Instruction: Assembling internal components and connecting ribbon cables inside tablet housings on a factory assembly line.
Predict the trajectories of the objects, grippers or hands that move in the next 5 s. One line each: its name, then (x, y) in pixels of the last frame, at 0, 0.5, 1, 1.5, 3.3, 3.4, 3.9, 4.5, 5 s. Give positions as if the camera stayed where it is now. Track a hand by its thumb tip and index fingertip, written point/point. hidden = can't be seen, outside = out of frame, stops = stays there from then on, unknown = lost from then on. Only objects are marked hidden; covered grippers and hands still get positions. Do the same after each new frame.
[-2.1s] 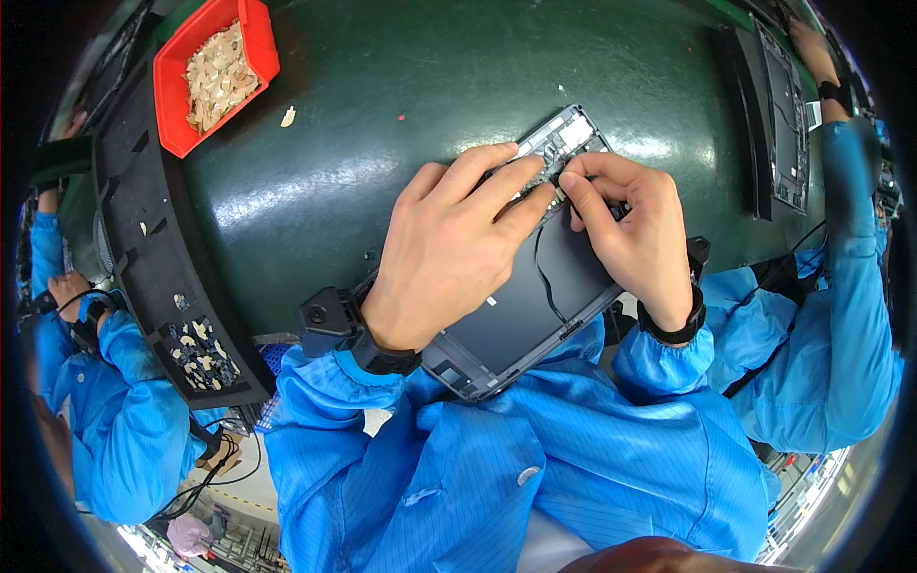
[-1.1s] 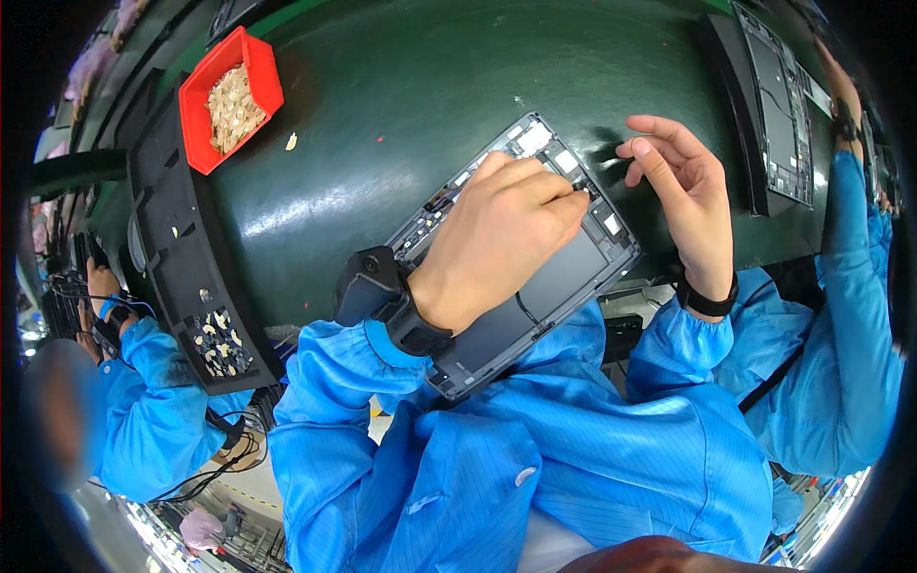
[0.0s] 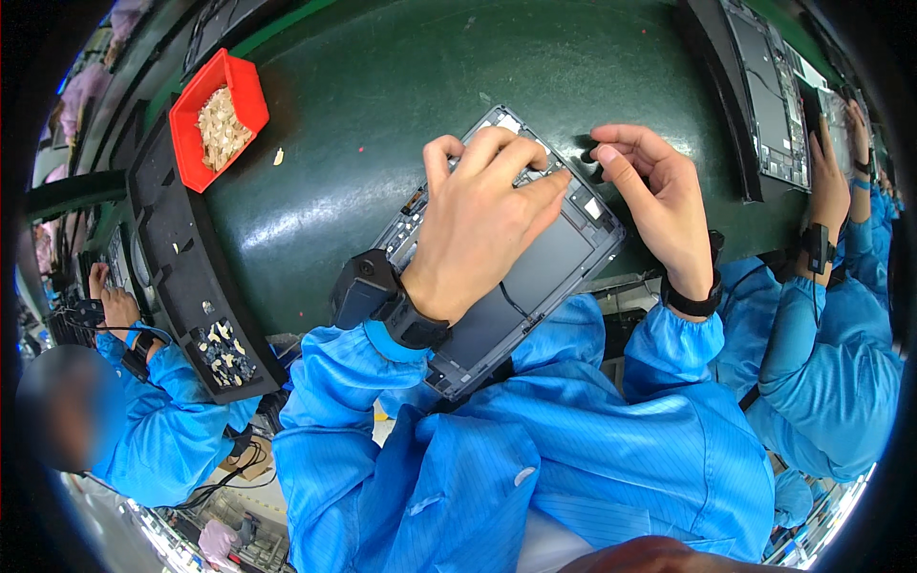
open gray tablet housing: (490, 255) (490, 255) (475, 254) (454, 254) outside stops
open gray tablet housing: hidden hidden hidden outside outside outside outside (428, 179) (428, 179)
left hand: (547, 201)/(558, 179) (553, 204)/(560, 184) (574, 234)/(553, 169) (576, 299)/(571, 216) (444, 288)/(434, 255) (445, 289)/(436, 256) (416, 299)/(400, 278) (223, 330)/(217, 318) (237, 325)/(226, 321)
right hand: (599, 154)/(593, 135) (597, 158)/(593, 138) (581, 167)/(581, 147) (594, 168)/(596, 160) outside outside unknown

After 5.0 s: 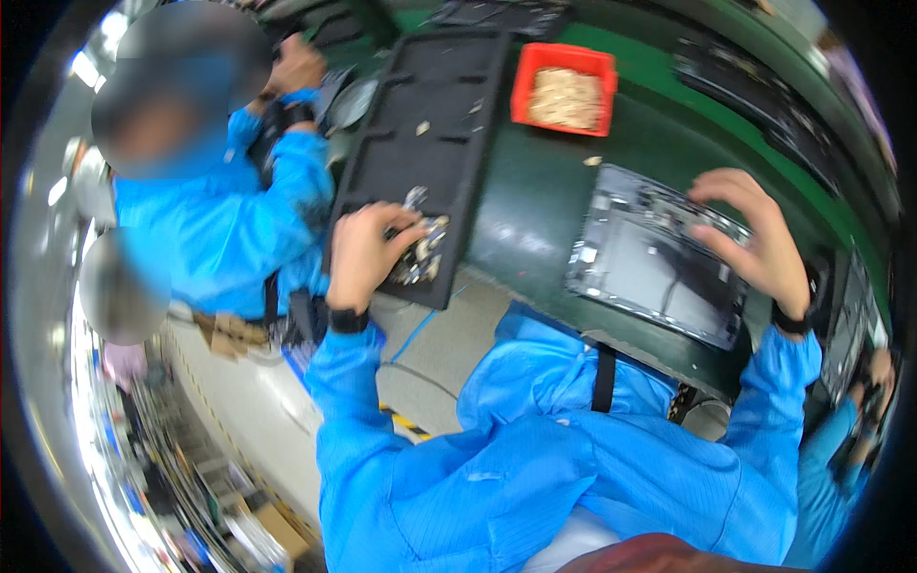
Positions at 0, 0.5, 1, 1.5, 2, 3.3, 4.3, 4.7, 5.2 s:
small black ribbon cable: hidden (389, 224) (696, 282) (703, 297) (690, 353) (671, 290) (662, 289) (696, 301) (668, 271)
beige adhesive backing piece: hidden hidden hidden hidden hidden (661, 275) (638, 188) (625, 152) hidden
left hand: (417, 231)/(406, 219) (384, 223)/(377, 216) (667, 310)/(688, 296) (686, 299)/(697, 274) (678, 354)/(696, 333) (611, 217)/(611, 206) (647, 292)/(653, 279) (604, 173)/(600, 150) (650, 279)/(666, 261)
right hand: (701, 232)/(701, 198) (692, 275)/(691, 251) (701, 282)/(691, 257) (703, 323)/(707, 305) (682, 372)/(696, 354) (685, 286)/(665, 277) (674, 306)/(657, 289) (706, 279)/(685, 266) (670, 278)/(657, 261)

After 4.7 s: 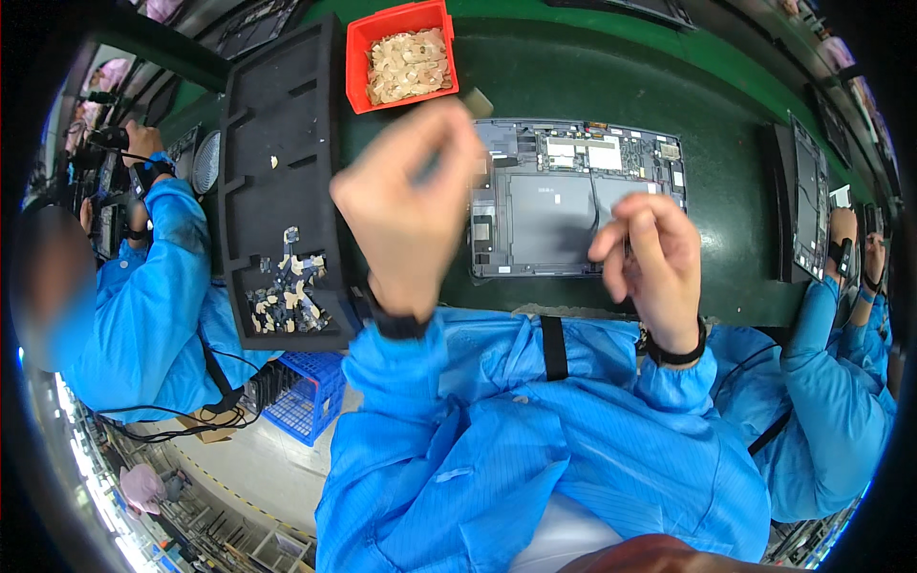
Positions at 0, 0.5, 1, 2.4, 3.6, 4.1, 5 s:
open gray tablet housing: (577, 199) (577, 199) (577, 199) (574, 220) (556, 313) stops
small black ribbon cable: (625, 244) (581, 217) (566, 235) (695, 241) (634, 279) stops
left hand: (460, 140)/(446, 116) (563, 233)/(574, 209) (548, 246)/(552, 221) (615, 206)/(631, 149) (583, 297)/(602, 269) unknown
right hand: (629, 214)/(598, 208) (587, 223)/(566, 208) (576, 242)/(561, 230) (696, 245)/(692, 231) (633, 275)/(635, 275) stops

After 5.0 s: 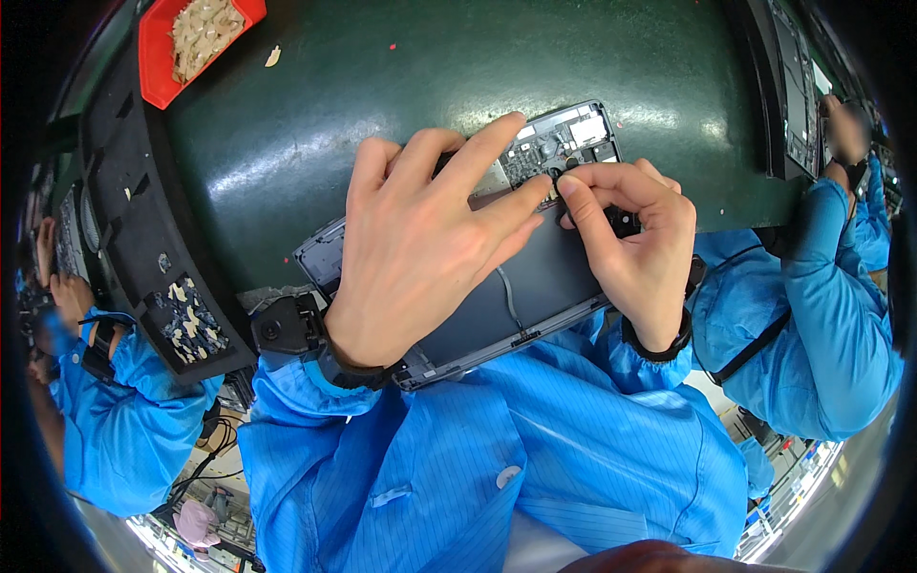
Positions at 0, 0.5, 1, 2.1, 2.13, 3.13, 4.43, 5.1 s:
open gray tablet housing: (476, 246) (480, 247) (488, 238) (488, 238) (488, 238) (512, 244) hidden hidden
small black ribbon cable: (570, 192) (595, 197) (608, 206) (604, 205) (604, 205) (615, 210) hidden hidden
left hand: (511, 225)/(532, 184) (538, 211)/(546, 174) (568, 241)/(593, 216) (582, 234)/(601, 214) (582, 235)/(601, 214) (597, 263)/(598, 210) (444, 211)/(446, 192) (398, 349)/(399, 361)
right hand: (567, 185)/(568, 184) (626, 182)/(633, 152) (668, 156)/(669, 135) (658, 158)/(661, 134) (658, 159)/(660, 137) (624, 194)/(614, 183) unknown

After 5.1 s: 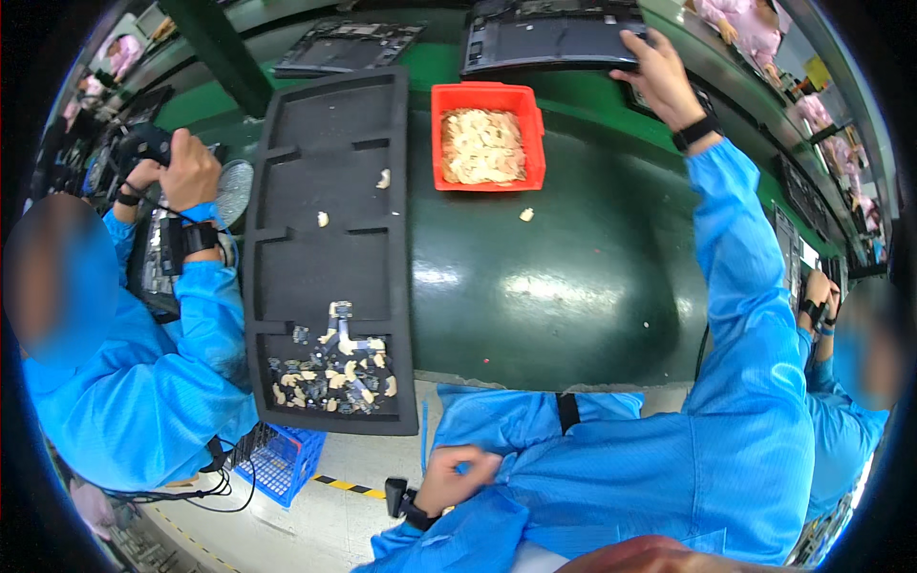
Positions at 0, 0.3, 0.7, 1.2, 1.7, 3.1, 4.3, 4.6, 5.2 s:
open gray tablet housing: (556, 39) (672, 150) (682, 317) (642, 317) (637, 276) (640, 296) stops
small black ribbon cable: hidden hidden hidden hidden hidden (641, 357) (651, 321) (635, 320) (653, 315)
left hand: (498, 462)/(490, 473) (227, 235)/(226, 249) (345, 321)/(336, 331) (488, 403)/(472, 408) (488, 497)/(477, 491) (626, 370)/(627, 351) (655, 306)/(649, 245) (648, 302)/(636, 253) (634, 338)/(657, 323)
right hand: (622, 29)/(621, 27) (760, 186)/(748, 167) (756, 359)/(755, 334) (713, 358)/(713, 336) (719, 312)/(712, 313) (664, 355)/(660, 332) (649, 318)/(654, 280) (623, 346)/(620, 312) (644, 323)/(636, 301)

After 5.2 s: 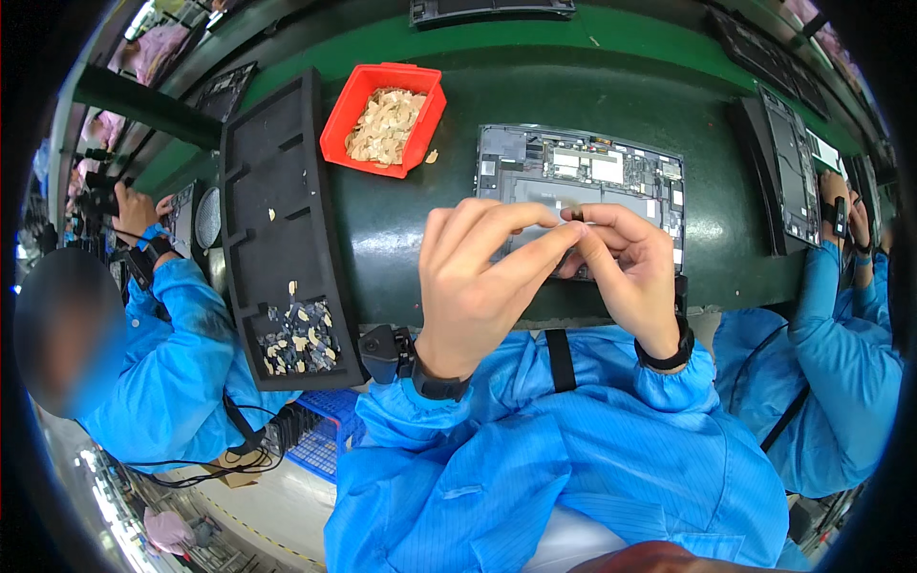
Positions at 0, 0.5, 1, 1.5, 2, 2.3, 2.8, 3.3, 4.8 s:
open gray tablet housing: (582, 203) (582, 203) (582, 203) (582, 203) (591, 284) (587, 309) (586, 307) (586, 308) (608, 304)
small black ribbon cable: (575, 219) (550, 217) (550, 174) (646, 249) (685, 274) (650, 261) (650, 257) (642, 259) (673, 272)
beige adhesive backing piece: hidden (554, 219) (384, 103) hidden hidden hidden hidden hidden hidden
left hand: (553, 249)/(565, 226) (541, 253)/(548, 228) (394, 121)/(376, 108) (638, 264)/(633, 252) (605, 259)/(623, 211) (599, 284)/(629, 255) (602, 291)/(627, 252) (603, 293)/(613, 262) (665, 286)/(672, 257)
right hand: (571, 231)/(559, 208) (573, 249)/(554, 227) (574, 210)/(559, 186) (647, 239)/(632, 219) (688, 264)/(686, 253) (654, 257)/(653, 253) (656, 251)/(655, 246) (646, 254)/(644, 253) (679, 252)/(680, 227)

